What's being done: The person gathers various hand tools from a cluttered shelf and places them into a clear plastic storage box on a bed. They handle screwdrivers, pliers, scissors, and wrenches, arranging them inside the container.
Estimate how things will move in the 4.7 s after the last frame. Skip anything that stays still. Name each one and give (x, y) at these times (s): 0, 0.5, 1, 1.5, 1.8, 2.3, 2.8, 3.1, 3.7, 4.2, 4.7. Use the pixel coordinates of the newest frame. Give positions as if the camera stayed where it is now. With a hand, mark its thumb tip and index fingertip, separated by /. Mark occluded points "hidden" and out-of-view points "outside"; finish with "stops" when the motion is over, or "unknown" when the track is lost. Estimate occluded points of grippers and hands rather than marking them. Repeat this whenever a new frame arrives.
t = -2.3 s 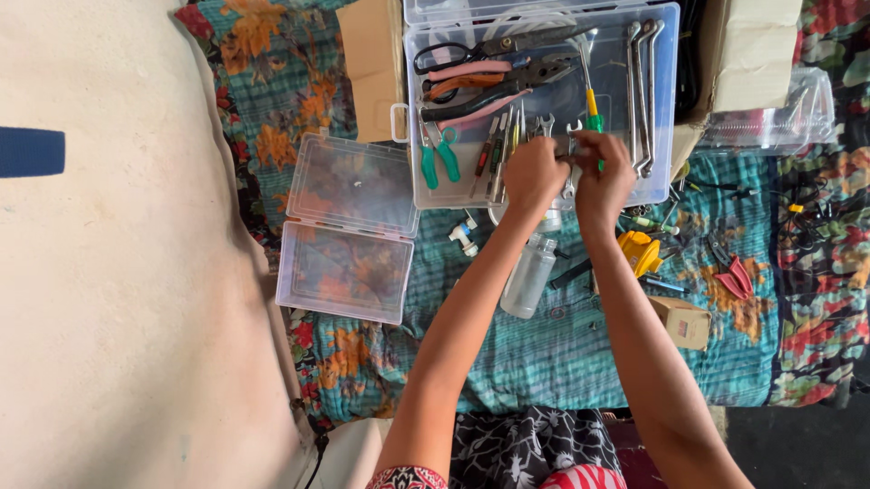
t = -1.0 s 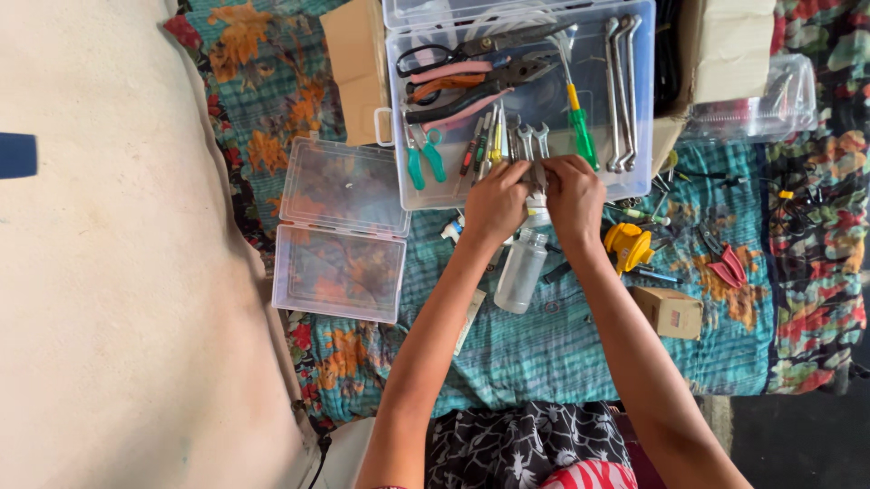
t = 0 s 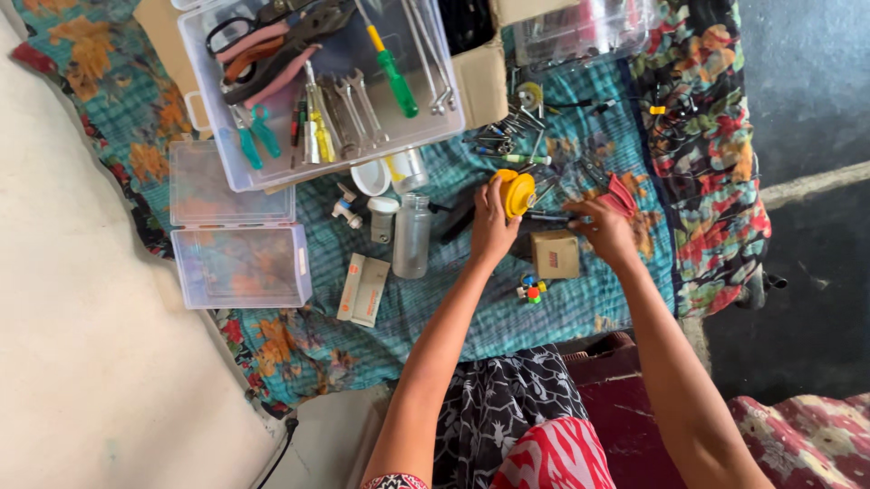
light green and white screwdriver: (523, 159) (523, 159) (526, 168) (528, 176) (535, 187) (558, 171) (375, 100) (275, 90) (287, 108) (275, 105) (267, 136)
blue and black pen: (553, 219) (575, 191) (505, 179) (465, 193) (463, 169) (433, 178) stops
left hand: (521, 218)/(499, 177) (523, 221)/(508, 180) (509, 181)/(506, 180) (465, 182)/(459, 185) (480, 188)/(462, 169) (437, 205)/(437, 185) (259, 159)/(255, 139) (283, 170)/(292, 136) (297, 157)/(295, 135) (304, 141)/(298, 127) (301, 137)/(289, 138)
right hand: (571, 224)/(569, 204) (594, 207)/(594, 199) (534, 194)/(533, 182) (558, 191)/(550, 183) (557, 199)/(557, 185) (583, 180)/(584, 171) (394, 146)/(399, 123) (299, 129)/(284, 119) (304, 145)/(296, 136) (294, 143)/(276, 120) (300, 152)/(280, 130)

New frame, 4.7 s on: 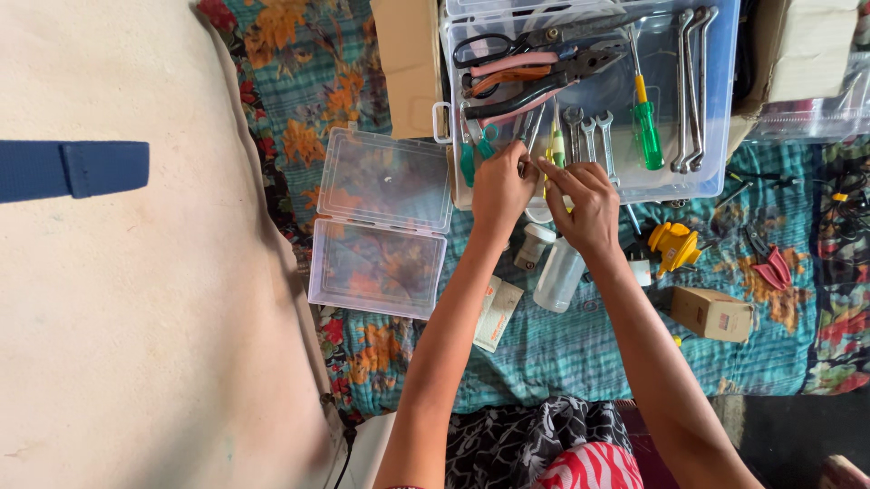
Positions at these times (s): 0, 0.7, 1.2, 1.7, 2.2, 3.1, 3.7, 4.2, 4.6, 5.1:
red-handled cutting pliers: (771, 265) (771, 265) (771, 265) (771, 265) (771, 265) (771, 265) (771, 265) (771, 265) (771, 265) (755, 275)
black tool with round head: hidden hidden hidden hidden hidden (596, 244) (659, 219) (657, 253) (818, 245) (848, 231)
left hand: (534, 161)/(523, 160) (535, 158)/(526, 161) (554, 218)/(560, 204) (561, 290)/(580, 262) (574, 290)/(575, 281) (575, 280)/(582, 254) (604, 234)/(592, 202) (580, 224)/(587, 196) (603, 246)/(620, 223) (649, 280)/(671, 246)
right hand: (552, 181)/(545, 157) (543, 192)/(543, 174) (602, 221)/(599, 208) (580, 274)/(589, 244) (615, 281)/(610, 254) (607, 258)/(606, 244) (647, 244)/(654, 221) (678, 259)/(670, 259) (801, 270)/(812, 258) (750, 284)/(773, 265)

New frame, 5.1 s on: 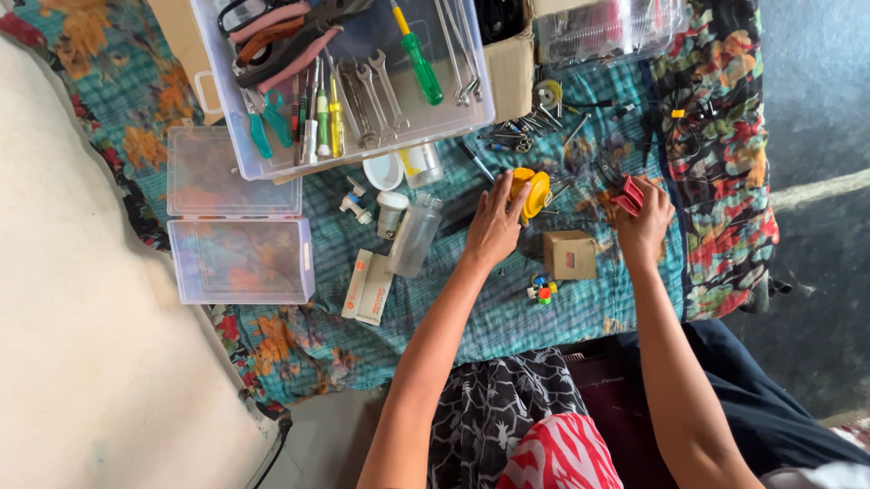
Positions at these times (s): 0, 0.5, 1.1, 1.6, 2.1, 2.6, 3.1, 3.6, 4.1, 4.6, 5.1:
red-handled cutting pliers: (625, 194) (605, 191) (429, 160) (261, 132) (217, 133) (208, 141) (215, 132) (257, 138) (273, 143) (236, 146) (236, 146)
left hand: (518, 221)/(525, 181) (531, 212)/(532, 179) (435, 187)/(423, 161) (286, 157)/(270, 138) (255, 156)/(245, 142) (258, 151)/(248, 141) (255, 153)/(251, 133) (301, 157)/(271, 131) (290, 166)/(278, 145) (344, 190)/(294, 165) (483, 244)/(483, 211)
right hand: (624, 205)/(638, 179) (606, 189)/(607, 176) (450, 188)/(454, 162) (373, 106)/(365, 79) (330, 112)/(311, 91) (293, 137)/(279, 122) (298, 123)/(273, 100) (301, 130)/(284, 118) (306, 140)/(287, 120) (344, 152)/(321, 139) (572, 195)/(578, 171)

